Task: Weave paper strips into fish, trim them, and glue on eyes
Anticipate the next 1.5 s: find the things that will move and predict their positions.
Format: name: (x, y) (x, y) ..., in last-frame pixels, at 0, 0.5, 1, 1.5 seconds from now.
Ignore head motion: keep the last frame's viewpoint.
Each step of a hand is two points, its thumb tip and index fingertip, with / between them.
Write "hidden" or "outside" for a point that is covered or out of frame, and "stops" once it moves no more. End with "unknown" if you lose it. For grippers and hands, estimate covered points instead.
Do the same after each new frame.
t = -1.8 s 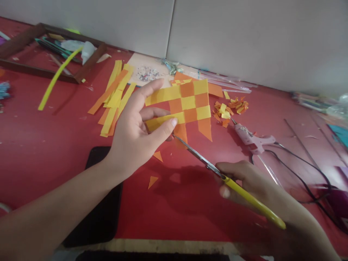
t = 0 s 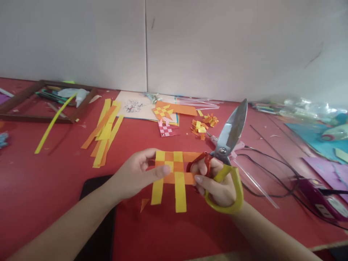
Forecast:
scissors with red and yellow handles: (222, 157) (219, 158) (212, 157) (222, 156)
orange and yellow woven paper fish: (173, 170) (170, 184) (166, 183) (167, 185)
left hand: (173, 168)/(171, 161) (181, 205)/(177, 184) (178, 182)/(170, 166) (176, 175)/(163, 161)
right hand: (194, 175)/(204, 175) (190, 174)/(200, 175) (202, 167)/(195, 171) (192, 170)/(202, 170)

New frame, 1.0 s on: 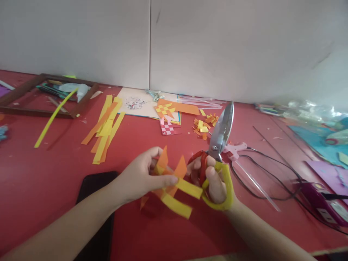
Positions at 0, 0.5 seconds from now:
scissors with red and yellow handles: (215, 157) (226, 156)
left hand: (180, 181)/(171, 165) (178, 174)/(165, 159)
right hand: (205, 167)/(196, 170) (194, 169)/(204, 169)

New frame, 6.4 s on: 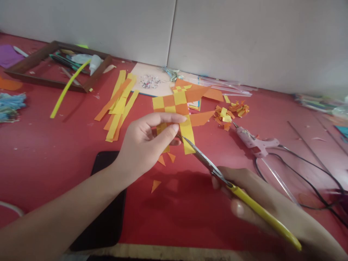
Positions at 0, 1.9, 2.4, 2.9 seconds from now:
right hand: (226, 199)/(218, 185) (225, 198)/(225, 195) unknown

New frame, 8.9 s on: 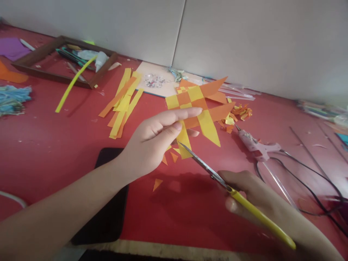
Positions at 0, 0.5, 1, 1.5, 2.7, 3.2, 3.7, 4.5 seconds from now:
scissors with red and yellow handles: hidden (228, 187) (226, 186) (226, 186) (227, 160) (223, 157) (229, 156) (229, 156)
orange and yellow woven paper fish: (189, 107) (189, 107) (189, 108) (189, 108) (175, 100) (184, 110) (187, 115) (186, 117)
left hand: (183, 124)/(202, 111) (183, 125)/(201, 111) (184, 126)/(200, 112) (184, 124)/(201, 112) (174, 119)/(176, 94) (190, 137)/(185, 102) (190, 141)/(187, 109) (190, 137)/(190, 110)

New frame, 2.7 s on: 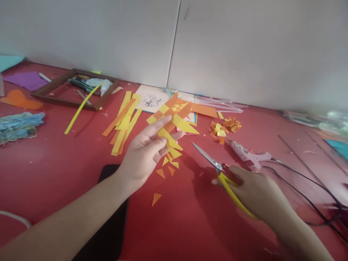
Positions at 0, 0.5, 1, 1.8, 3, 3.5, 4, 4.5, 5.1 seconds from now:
orange and yellow woven paper fish: (169, 122) (176, 129) (179, 133) (178, 135) (176, 142) (177, 156) (177, 195) (175, 184) (180, 178)
left hand: (168, 138)/(169, 117) (183, 153)/(177, 122) (183, 156)/(180, 127) (182, 153)/(181, 129) (184, 152)/(175, 133) (172, 136)/(175, 137) (177, 154)/(189, 172) (190, 174)/(181, 172) (192, 170)/(182, 173)
right hand: (219, 183)/(226, 184) (220, 173)/(222, 175) (177, 164)/(178, 172) (190, 160)/(186, 169) (201, 158)/(198, 165) (209, 156)/(207, 163) (194, 173)/(198, 184) (189, 165)/(190, 169) (191, 165)/(191, 170)

